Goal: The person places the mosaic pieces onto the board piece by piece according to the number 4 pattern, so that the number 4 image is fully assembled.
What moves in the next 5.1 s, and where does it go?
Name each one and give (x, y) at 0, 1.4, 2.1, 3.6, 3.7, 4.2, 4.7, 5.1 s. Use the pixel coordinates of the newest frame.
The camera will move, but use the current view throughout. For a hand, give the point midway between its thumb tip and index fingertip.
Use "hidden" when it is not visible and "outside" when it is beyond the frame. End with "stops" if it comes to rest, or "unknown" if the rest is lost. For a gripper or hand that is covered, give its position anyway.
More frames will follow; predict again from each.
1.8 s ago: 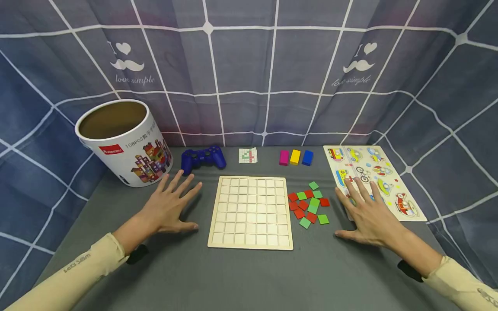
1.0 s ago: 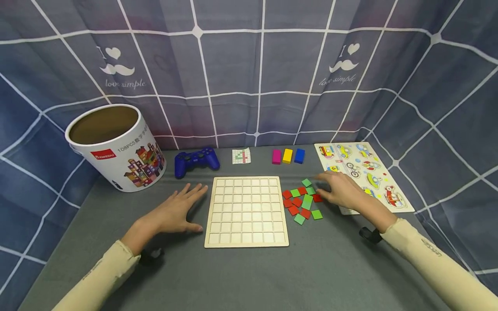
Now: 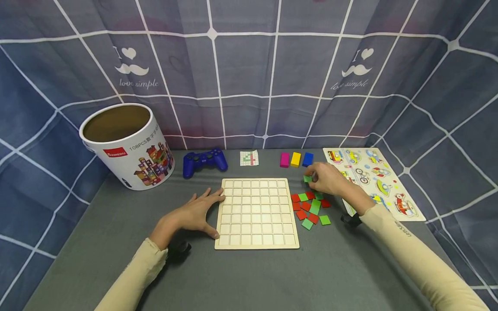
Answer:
light green square tile: (308, 179) (265, 184) stops
light green square tile: (319, 196) (319, 196) (319, 196) (315, 186) (310, 185) (284, 185) (264, 189) (257, 191)
right hand: (306, 181) (267, 183) (317, 193) (314, 188) (308, 187) (282, 188) (261, 191) (254, 193)

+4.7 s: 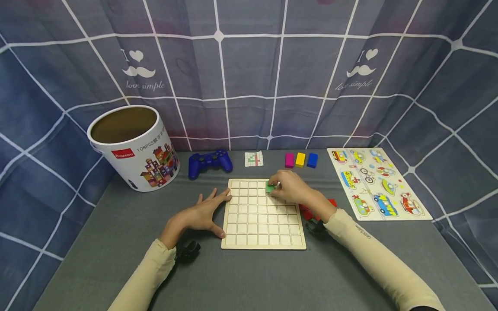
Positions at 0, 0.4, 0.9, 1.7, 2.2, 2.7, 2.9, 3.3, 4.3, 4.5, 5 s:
green square tile: (309, 197) (309, 197) (309, 197) (309, 197) (308, 194) (306, 188) (295, 188) (278, 193) (251, 199) stops
right hand: (267, 192) (260, 193) (259, 187) (307, 195) (304, 196) (303, 191) (292, 191) (276, 195) (250, 203) (251, 198) (290, 194)

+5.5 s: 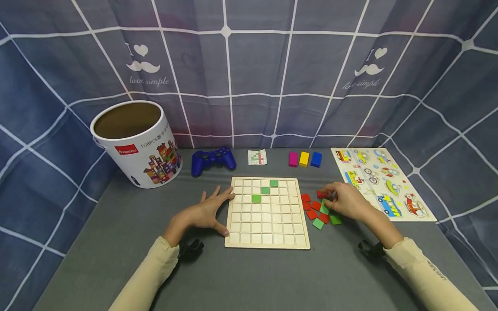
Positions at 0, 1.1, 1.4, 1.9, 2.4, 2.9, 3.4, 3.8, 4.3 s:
green square tile: (325, 203) (321, 195) (307, 198) (278, 205) (260, 206) (248, 206) stops
right hand: (323, 201) (319, 198) (304, 202) (277, 209) (259, 209) (247, 211) (244, 211) (259, 218) (300, 213)

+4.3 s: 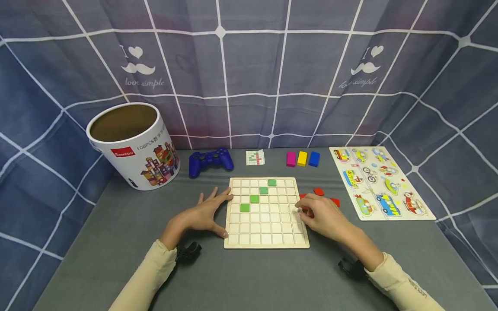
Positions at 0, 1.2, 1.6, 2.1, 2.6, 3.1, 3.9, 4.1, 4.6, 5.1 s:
light green square tile: hidden (325, 210) (327, 209) (324, 203) (319, 201) (286, 210) (248, 215) stops
right hand: (298, 214) (325, 215) (327, 213) (323, 207) (319, 204) (287, 213) (246, 218) (243, 220) (253, 221) (289, 228)

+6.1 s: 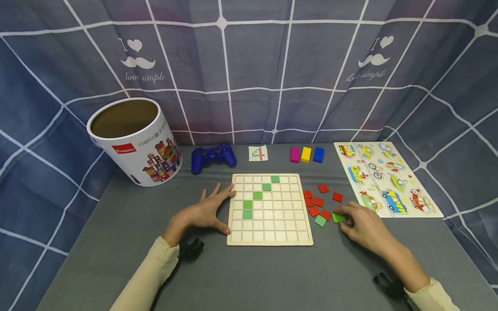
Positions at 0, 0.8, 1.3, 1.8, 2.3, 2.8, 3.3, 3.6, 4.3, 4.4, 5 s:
green square tile: (338, 218) (308, 214) (284, 214) (261, 214) stops
light green square tile: (320, 220) (320, 220) (320, 220) (320, 220) (320, 220) (320, 220) (320, 220) (319, 223) (320, 226) (319, 225) (291, 217)
right hand: (339, 221) (309, 218) (283, 219) (261, 218) (256, 217) (281, 211) (313, 223) (317, 227) (319, 230) (318, 229) (290, 222)

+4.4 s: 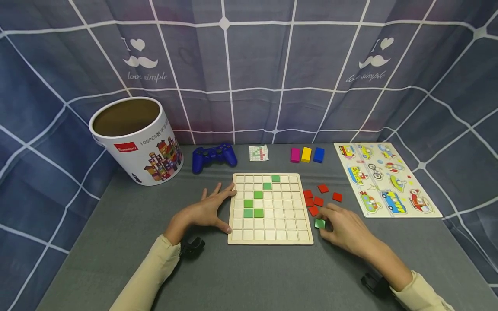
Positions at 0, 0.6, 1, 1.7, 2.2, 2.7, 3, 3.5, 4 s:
light green square tile: (320, 224) (292, 216) (274, 212) (268, 213) stops
red square tile: (323, 188) (323, 188) (323, 188) (323, 188) (322, 188) (322, 189) (322, 187) (301, 184) (281, 186)
right hand: (319, 228) (290, 221) (273, 216) (266, 216) (297, 200) (322, 190) (322, 188) (299, 186) (280, 188)

